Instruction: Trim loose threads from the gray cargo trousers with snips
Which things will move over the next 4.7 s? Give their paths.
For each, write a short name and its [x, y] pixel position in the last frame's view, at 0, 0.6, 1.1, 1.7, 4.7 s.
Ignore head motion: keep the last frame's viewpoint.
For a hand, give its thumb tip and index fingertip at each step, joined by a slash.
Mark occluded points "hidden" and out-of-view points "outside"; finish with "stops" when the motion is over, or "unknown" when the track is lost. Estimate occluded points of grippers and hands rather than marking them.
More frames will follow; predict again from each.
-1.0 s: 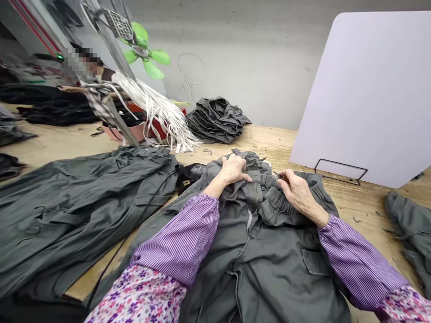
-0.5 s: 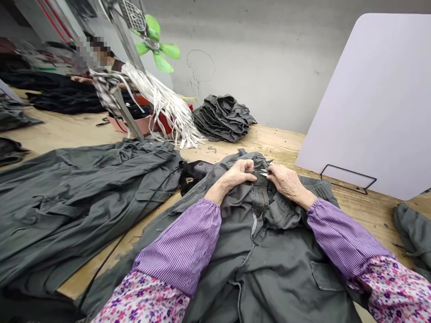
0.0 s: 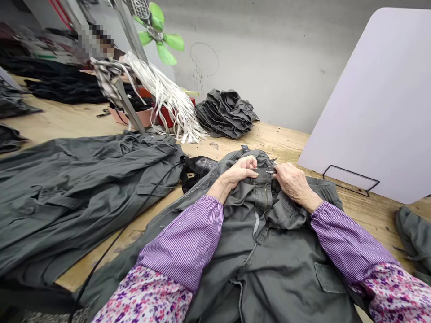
gray cargo trousers: [268, 256] [266, 257] [266, 258] [265, 260] [296, 222]
small metal thread snips: [271, 172] [273, 173] [281, 152] [269, 170] outside
crumpled gray trousers: [416, 239] [416, 239] [416, 239] [416, 239] outside
left hand: [258, 176]/[255, 168] [258, 176]/[255, 166] [256, 177]/[255, 167] [254, 178]/[254, 166] outside
right hand: [273, 175]/[276, 174] [274, 173]/[277, 174] [279, 159]/[278, 159] [271, 172]/[271, 172] outside

